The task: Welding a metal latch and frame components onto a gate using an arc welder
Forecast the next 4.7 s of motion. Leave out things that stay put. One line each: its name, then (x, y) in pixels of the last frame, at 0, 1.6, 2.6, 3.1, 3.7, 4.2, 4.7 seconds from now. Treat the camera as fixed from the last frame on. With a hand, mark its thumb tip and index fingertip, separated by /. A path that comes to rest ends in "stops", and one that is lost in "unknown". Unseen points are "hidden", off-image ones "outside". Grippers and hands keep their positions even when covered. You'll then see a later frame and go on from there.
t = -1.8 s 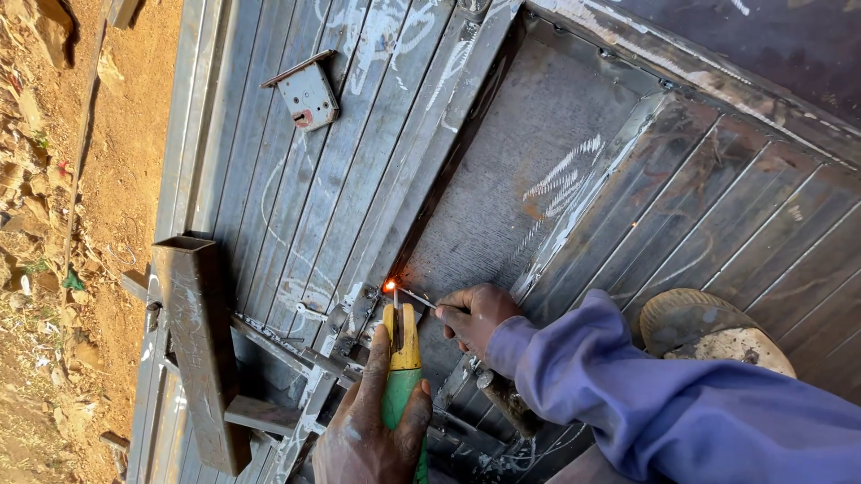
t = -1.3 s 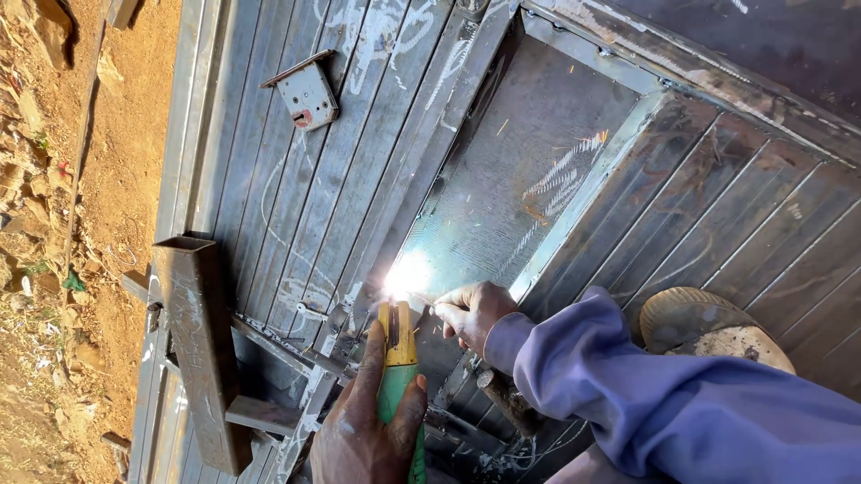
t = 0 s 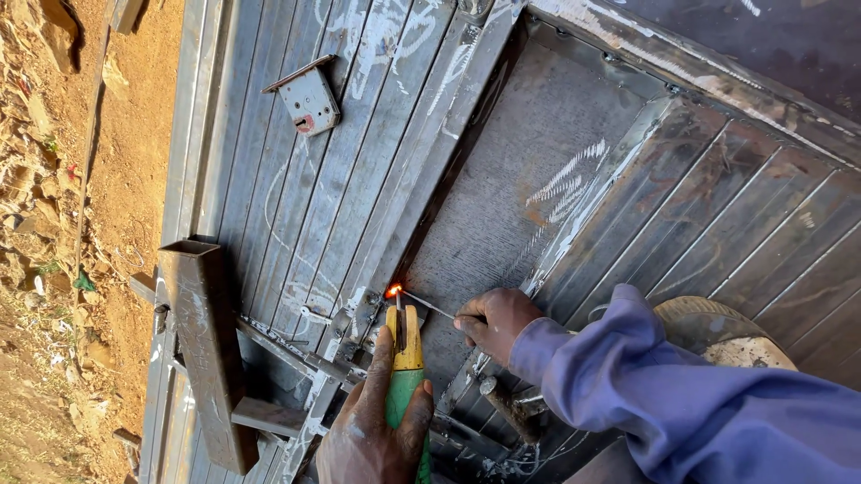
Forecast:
yellow and green electrode holder: (406, 370) (425, 379) (420, 357) (423, 364) (420, 357) (408, 355) (411, 363)
left hand: (426, 391)/(380, 328) (413, 398)/(392, 367) (406, 383)/(389, 348) (414, 381)/(394, 354) (409, 376)/(390, 346) (390, 373)/(382, 345) (396, 383)/(384, 357)
right hand: (458, 322)/(468, 341) (455, 314)/(459, 317) (454, 312)/(456, 314) (456, 313)/(461, 313) (456, 311)/(462, 326) stops

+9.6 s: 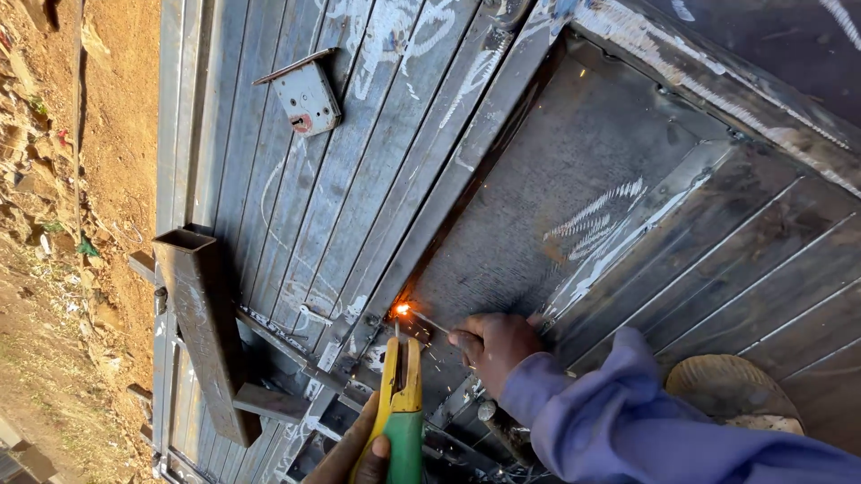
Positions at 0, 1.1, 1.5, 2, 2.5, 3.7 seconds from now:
yellow and green electrode holder: (402, 410) (405, 403) (402, 403) (378, 395) (400, 427) (412, 405)
thin metal filler rod: (430, 323) (424, 325) (424, 325) (429, 325) (423, 332) (451, 334)
left hand: (388, 439)/(377, 398) (390, 427)/(379, 390) (382, 427)/(379, 390) (354, 419)/(366, 385) (385, 450)/(383, 402) (390, 429)/(387, 391)
right hand: (452, 337)/(468, 362) (448, 339)/(448, 346) (448, 339)/(448, 347) (450, 336)/(451, 350) (450, 338)/(448, 352) (470, 349)/(478, 368)

